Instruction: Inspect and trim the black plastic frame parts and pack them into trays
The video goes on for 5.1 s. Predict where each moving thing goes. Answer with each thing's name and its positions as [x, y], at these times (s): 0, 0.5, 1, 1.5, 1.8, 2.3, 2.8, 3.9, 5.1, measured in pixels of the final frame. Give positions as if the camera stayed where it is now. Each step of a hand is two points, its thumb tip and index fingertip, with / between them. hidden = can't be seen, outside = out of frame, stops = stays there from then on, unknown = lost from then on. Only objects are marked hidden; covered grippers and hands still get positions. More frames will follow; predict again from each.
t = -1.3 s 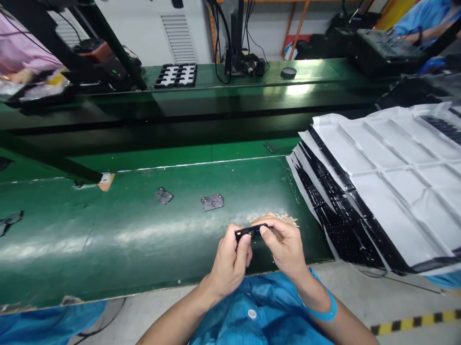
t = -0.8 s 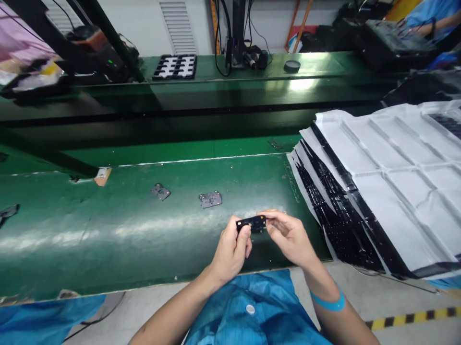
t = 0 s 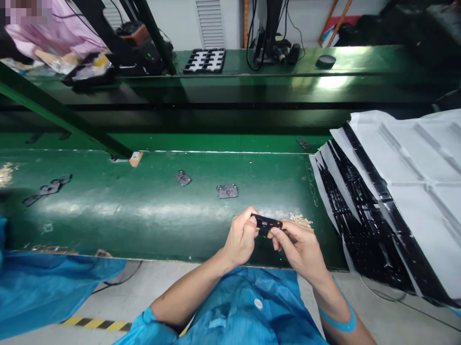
black plastic frame part: [267, 223] [267, 223] [266, 223] [266, 222] [266, 223] [270, 221] [278, 214] [271, 223] [264, 233]
left hand: [254, 216]/[255, 228] [256, 216]/[255, 229] [254, 215]/[254, 228] [255, 214]/[255, 228] [254, 214]/[255, 228] [260, 221]/[260, 227] [277, 222]/[280, 213] [267, 224]/[263, 238] [253, 229]/[255, 244]
right hand: [272, 227]/[271, 242] [273, 227]/[272, 242] [272, 229]/[275, 248] [273, 229]/[274, 245] [272, 230]/[275, 247] [277, 224]/[276, 236] [293, 215]/[285, 226] [281, 216]/[277, 220] [272, 226]/[271, 232]

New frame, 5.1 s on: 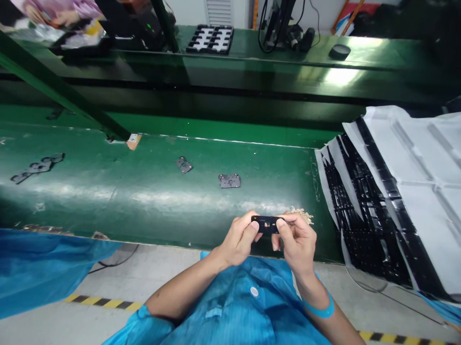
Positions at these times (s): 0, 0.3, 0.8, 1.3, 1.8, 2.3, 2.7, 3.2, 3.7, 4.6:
black plastic frame part: [267, 224] [265, 225] [260, 226] [250, 224] [245, 220] [228, 180] stops
black plastic frame part: [184, 165] [184, 165] [184, 165] [184, 165] [184, 165] [184, 165] [182, 166] hidden hidden [266, 214]
left hand: [258, 220]/[258, 234] [254, 216]/[255, 235] [248, 217]/[247, 239] [236, 214]/[235, 237] [235, 217]/[237, 223] [221, 183]/[220, 177] [190, 169]/[183, 163] unknown
right hand: [278, 218]/[276, 224] [275, 223]/[270, 225] [268, 222]/[264, 224] [256, 220]/[254, 222] [250, 213]/[253, 221] [250, 214]/[252, 207] [249, 219]/[248, 215] [245, 234]/[241, 227] [263, 229]/[263, 210] [279, 212]/[273, 214]

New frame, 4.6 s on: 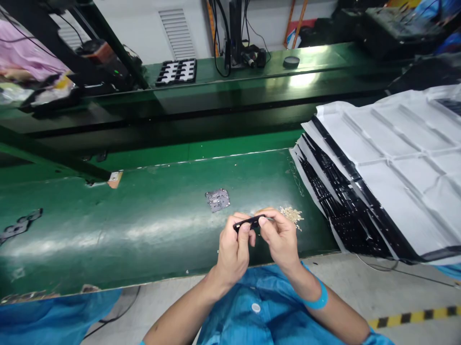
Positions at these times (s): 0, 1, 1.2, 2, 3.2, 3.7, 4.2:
black plastic frame part: [250, 222] [257, 222] [259, 218] [258, 219] [268, 221] [267, 218] [261, 216]
left hand: [246, 224]/[251, 228] [256, 222]/[255, 225] [259, 221]/[256, 224] [250, 216]/[258, 223] [254, 215]/[257, 222] [259, 223]/[263, 220] [252, 215]/[258, 220]
right hand: [261, 217]/[256, 220] [260, 221]/[260, 218] [263, 216]/[260, 215] [270, 217]/[262, 216] [276, 221]/[263, 220] [275, 216]/[266, 215] [271, 211]/[263, 216]

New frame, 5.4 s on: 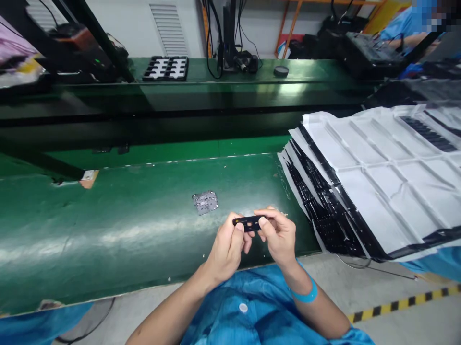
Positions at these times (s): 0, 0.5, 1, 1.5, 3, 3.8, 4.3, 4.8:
black plastic frame part: [249, 223] [248, 226] [241, 230] [239, 231] [224, 232] [196, 207] [219, 207] [379, 196]
stack of black plastic frame parts: [206, 203] [206, 203] [206, 203] [206, 203] [206, 203] [203, 200] [234, 209] [400, 210]
left hand: [240, 222]/[246, 230] [240, 225]/[245, 233] [231, 222]/[239, 236] [229, 227]/[236, 240] [217, 231]/[216, 236] [201, 212]/[194, 203] [227, 215]/[212, 214] [403, 180]/[356, 193]
right hand: [260, 217]/[252, 215] [257, 216]/[252, 221] [251, 224]/[244, 225] [248, 224]/[242, 224] [231, 221]/[228, 226] [200, 210]/[198, 201] [224, 222]/[230, 217] [432, 203]/[362, 203]

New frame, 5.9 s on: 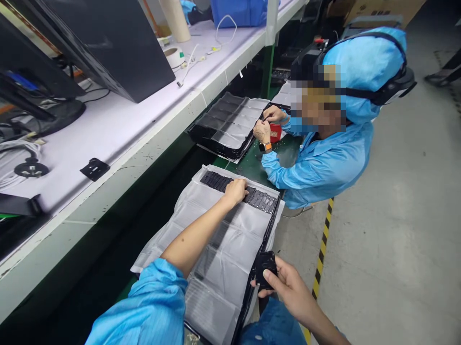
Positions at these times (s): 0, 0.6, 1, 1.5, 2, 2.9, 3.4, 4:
stack of black plastic frame parts: [266, 268] [261, 225] [270, 223] [269, 231] [269, 225] [277, 232] [275, 236] [271, 233]
left hand: [250, 189]/[247, 184] [260, 224]/[251, 229] [247, 192]/[243, 189] [244, 192]/[245, 188] [259, 214]/[254, 214] [243, 198]/[250, 188] [245, 204]/[253, 194] [267, 225]/[263, 224]
right hand: [262, 268]/[256, 265] [260, 225]/[258, 223] [267, 221]/[264, 223] [267, 230]/[264, 233] [264, 224]/[263, 224] [270, 229]/[268, 237] [267, 234]/[265, 241] [269, 231]/[262, 231]

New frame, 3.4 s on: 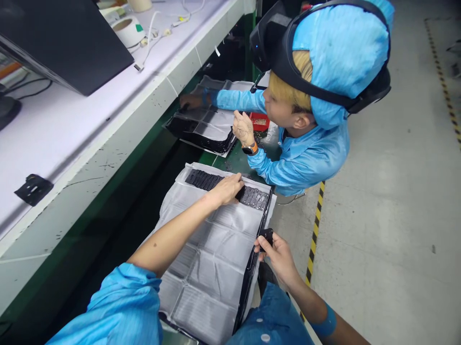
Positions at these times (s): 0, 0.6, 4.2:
stack of black plastic frame parts: [267, 238] [262, 234] [257, 217]
left hand: [235, 202]/[243, 190] [259, 224]/[254, 223] [121, 300]/[117, 300]
right hand: [259, 236]/[258, 241] [260, 233]/[253, 231] [261, 222]/[253, 212]

